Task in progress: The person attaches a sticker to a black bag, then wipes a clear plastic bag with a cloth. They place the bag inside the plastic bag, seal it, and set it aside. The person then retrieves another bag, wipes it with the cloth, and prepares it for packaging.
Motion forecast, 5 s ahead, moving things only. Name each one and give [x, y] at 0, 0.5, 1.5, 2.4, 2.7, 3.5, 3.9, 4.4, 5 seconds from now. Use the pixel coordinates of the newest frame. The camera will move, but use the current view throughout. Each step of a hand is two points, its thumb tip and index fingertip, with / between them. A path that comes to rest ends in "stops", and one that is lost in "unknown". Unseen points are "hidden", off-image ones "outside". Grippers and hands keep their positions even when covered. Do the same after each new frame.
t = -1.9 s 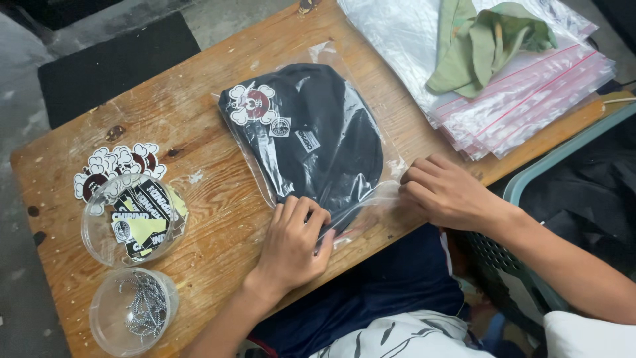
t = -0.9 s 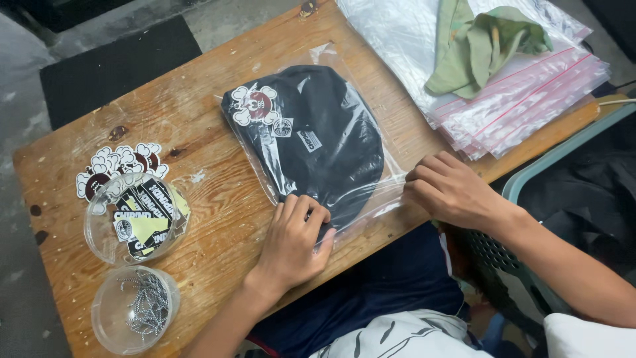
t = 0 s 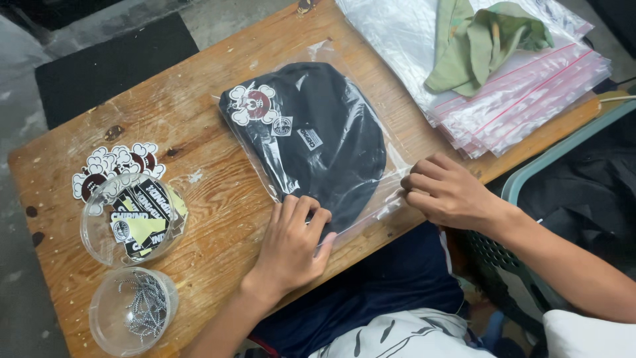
left hand: [332, 236]/[326, 223] [327, 242]/[327, 229] [326, 246]/[325, 230] [328, 250]/[328, 233] stops
right hand: [414, 201]/[415, 202] [400, 195]/[409, 198] [397, 198]/[403, 201] [393, 207]/[398, 210] [390, 205]/[397, 210] [383, 211]/[388, 212] [375, 216]/[386, 216] [371, 222]/[381, 219] [368, 222]/[375, 222]

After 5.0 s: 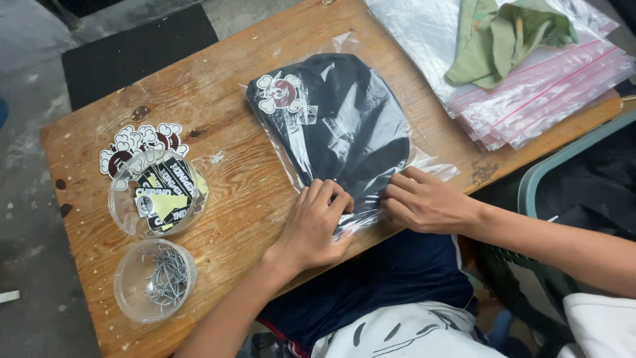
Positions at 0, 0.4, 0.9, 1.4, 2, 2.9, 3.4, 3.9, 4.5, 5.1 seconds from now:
right hand: [388, 205]/[394, 207] [392, 206]/[397, 205] [392, 205]/[399, 203] [387, 211]/[391, 204] [384, 214]/[391, 208] [377, 218]/[385, 213] [371, 216]/[381, 211] [368, 218]/[378, 211] [364, 216]/[375, 210] [362, 218]/[375, 210]

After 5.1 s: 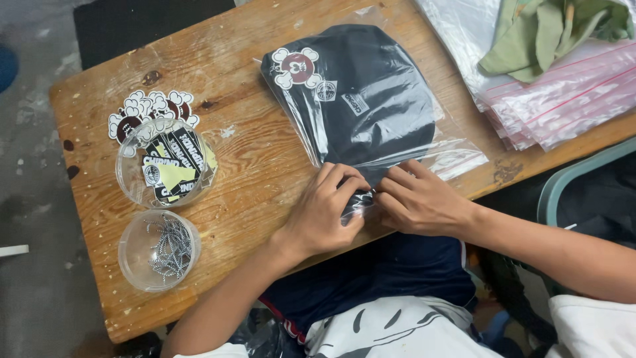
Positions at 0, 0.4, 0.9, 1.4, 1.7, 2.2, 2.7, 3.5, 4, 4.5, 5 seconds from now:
left hand: [356, 214]/[366, 191] [357, 214]/[366, 191] [359, 216]/[369, 190] [362, 223]/[370, 189] [362, 233]/[369, 190] [361, 234]/[371, 189] [363, 228]/[375, 191] [369, 209]/[369, 202] stops
right hand: [374, 209]/[388, 202] [375, 208]/[386, 202] [373, 210]/[386, 202] [371, 213]/[384, 205] [375, 212]/[386, 204] [368, 215]/[381, 206] [374, 214]/[384, 207] [375, 207]/[385, 198] [380, 207]/[385, 201] [383, 201]/[384, 196] [376, 206]/[381, 200]

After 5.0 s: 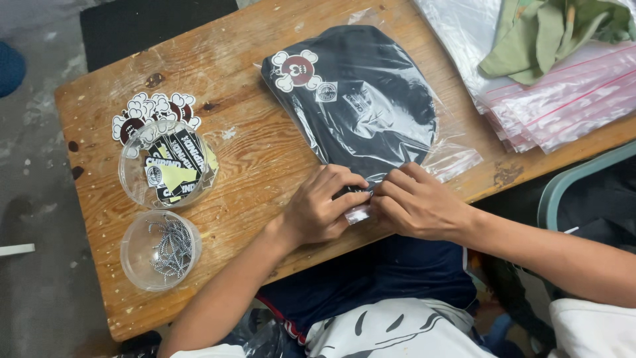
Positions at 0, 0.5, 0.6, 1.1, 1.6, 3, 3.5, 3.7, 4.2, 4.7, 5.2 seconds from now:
black pouch in clear zip bag: [359, 106] [360, 106] [360, 106] [348, 133] [372, 145] [346, 172] [343, 173] [341, 172] [338, 173] [355, 178] [354, 176]
left hand: [367, 209]/[371, 195] [367, 205]/[374, 193] [367, 205]/[374, 193] [376, 221]/[372, 186] [346, 180]/[348, 169] [366, 169]/[359, 112] [360, 169]/[354, 118] [358, 169]/[353, 118] [360, 180]/[363, 138] [355, 221]/[353, 178] [351, 217]/[353, 173]
right hand: [373, 208]/[379, 202] [375, 207]/[378, 201] [374, 207]/[376, 200] [351, 95]/[364, 76] [416, 61]/[421, 66] [352, 206]/[363, 132] [347, 204]/[356, 140] [348, 202]/[355, 142] [356, 199]/[363, 138] [281, 145]/[280, 129] [266, 140]/[287, 137]

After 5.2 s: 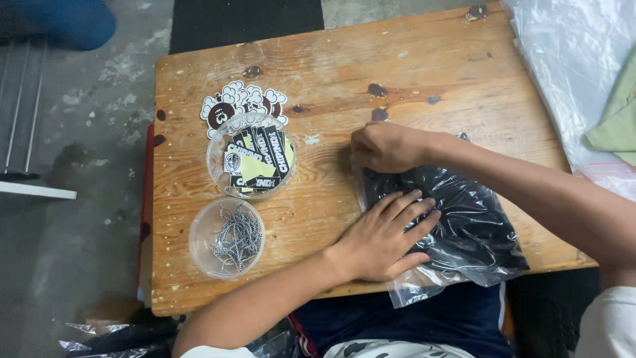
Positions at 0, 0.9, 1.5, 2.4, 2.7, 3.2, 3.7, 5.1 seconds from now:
black pouch in clear zip bag: [437, 216] [440, 217] [440, 218] [444, 221] [445, 226] [480, 216] [417, 295] hidden
left hand: [430, 258]/[440, 214] [430, 259]/[441, 215] [431, 259]/[441, 215] [433, 262]/[445, 216] [434, 256]/[448, 224] [392, 186]/[368, 171] [300, 317]/[277, 311] outside
right hand: [349, 157]/[367, 158] [349, 168]/[363, 166] [354, 176]/[364, 173] [359, 182]/[367, 175] [358, 178]/[363, 171] [542, 171]/[594, 141] [529, 227]/[520, 208] outside

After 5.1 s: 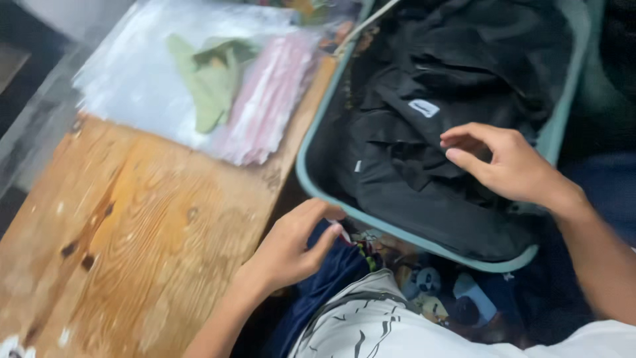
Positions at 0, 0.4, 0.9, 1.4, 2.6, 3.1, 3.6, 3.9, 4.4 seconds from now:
black pouch with red zipper pulls: [452, 85] [452, 85] [543, 67] [430, 115] [191, 195] stops
light green cloth: [211, 80] [211, 80] [211, 80] [211, 80] [246, 48] [173, 116] [129, 185] [148, 174] [163, 165]
left hand: [338, 226]/[342, 217] [476, 107]/[476, 105] [494, 96]/[496, 96] [341, 134]/[355, 126] [139, 220]/[121, 203] [128, 228]/[104, 209] [135, 231]/[121, 212] [133, 227]/[126, 206] [169, 212]/[140, 187]
right hand: [449, 154]/[441, 143] [560, 115]/[584, 89] [584, 99]/[583, 90] [476, 119]/[446, 102] [238, 60]/[250, 29] [179, 105]/[145, 89] [115, 179]/[112, 174] [141, 158]/[135, 156] [164, 159]/[148, 147]

